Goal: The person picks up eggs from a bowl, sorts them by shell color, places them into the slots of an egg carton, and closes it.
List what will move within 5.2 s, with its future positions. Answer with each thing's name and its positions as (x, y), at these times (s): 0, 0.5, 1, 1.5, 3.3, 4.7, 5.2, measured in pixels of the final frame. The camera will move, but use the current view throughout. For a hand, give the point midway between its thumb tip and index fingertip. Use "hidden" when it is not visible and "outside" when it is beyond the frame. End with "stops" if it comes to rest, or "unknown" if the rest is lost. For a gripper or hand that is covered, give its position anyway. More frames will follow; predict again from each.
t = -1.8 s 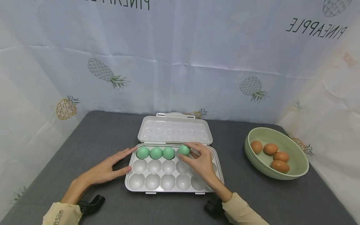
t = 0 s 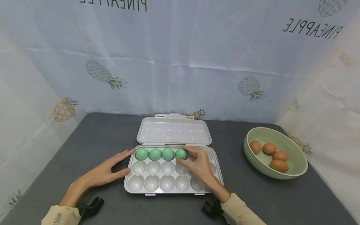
brown egg: (255, 147) (255, 147) (255, 147) (255, 147) (254, 146) (258, 140) (263, 137)
right hand: (179, 155) (194, 146) (238, 130) (263, 133) (255, 147) (258, 138) (264, 136)

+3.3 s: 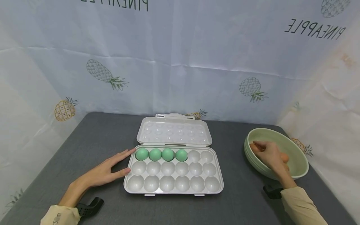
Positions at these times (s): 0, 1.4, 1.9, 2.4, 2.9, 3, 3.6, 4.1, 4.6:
brown egg: (255, 148) (259, 141) (263, 138) (255, 136) (223, 139) (216, 140) (179, 150) (161, 157) (146, 163)
right hand: (255, 148) (259, 139) (265, 137) (256, 134) (222, 138) (215, 140) (176, 150) (155, 158) (141, 164)

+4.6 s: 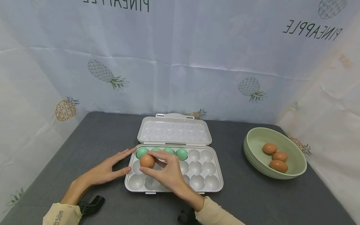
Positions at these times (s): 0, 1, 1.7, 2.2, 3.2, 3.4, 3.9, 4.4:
brown egg: (147, 161) (141, 165) stops
right hand: (142, 163) (135, 167) (135, 168) (135, 168) (158, 158) (174, 151) (215, 142) (251, 140)

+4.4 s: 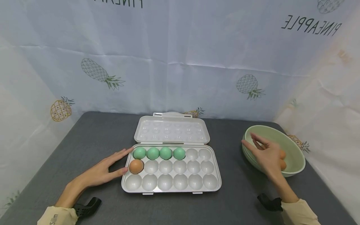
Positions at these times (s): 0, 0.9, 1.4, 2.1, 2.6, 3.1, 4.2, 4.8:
brown egg: (282, 165) (282, 165) (275, 163) (275, 162) (274, 158) (270, 148) (228, 141) (201, 141)
right hand: (250, 138) (277, 157) (274, 161) (277, 163) (274, 158) (273, 148) (230, 140) (200, 140)

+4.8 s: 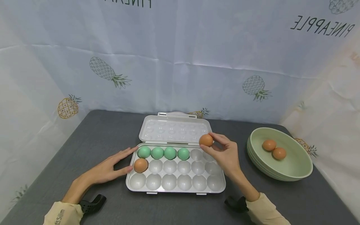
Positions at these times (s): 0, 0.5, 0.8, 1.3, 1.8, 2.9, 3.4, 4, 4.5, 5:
brown egg: (206, 141) (179, 140) (164, 147) (155, 162) (155, 166) stops
right hand: (205, 141) (176, 141) (160, 147) (149, 163) (150, 168) (160, 159) (204, 134) (260, 127) (278, 135) (283, 145)

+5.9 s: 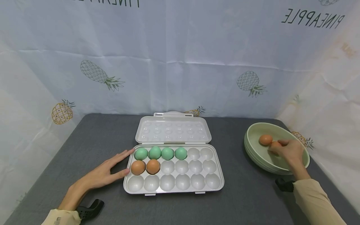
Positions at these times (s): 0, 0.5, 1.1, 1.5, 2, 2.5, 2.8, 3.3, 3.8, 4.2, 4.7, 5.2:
brown egg: (276, 148) (277, 140) (268, 133) (247, 129) (221, 134) (194, 146) (179, 155) (169, 166) stops
right hand: (277, 145) (278, 136) (270, 132) (248, 130) (220, 135) (192, 148) (177, 156) (164, 168) (163, 170) (162, 170) (169, 163) (210, 143)

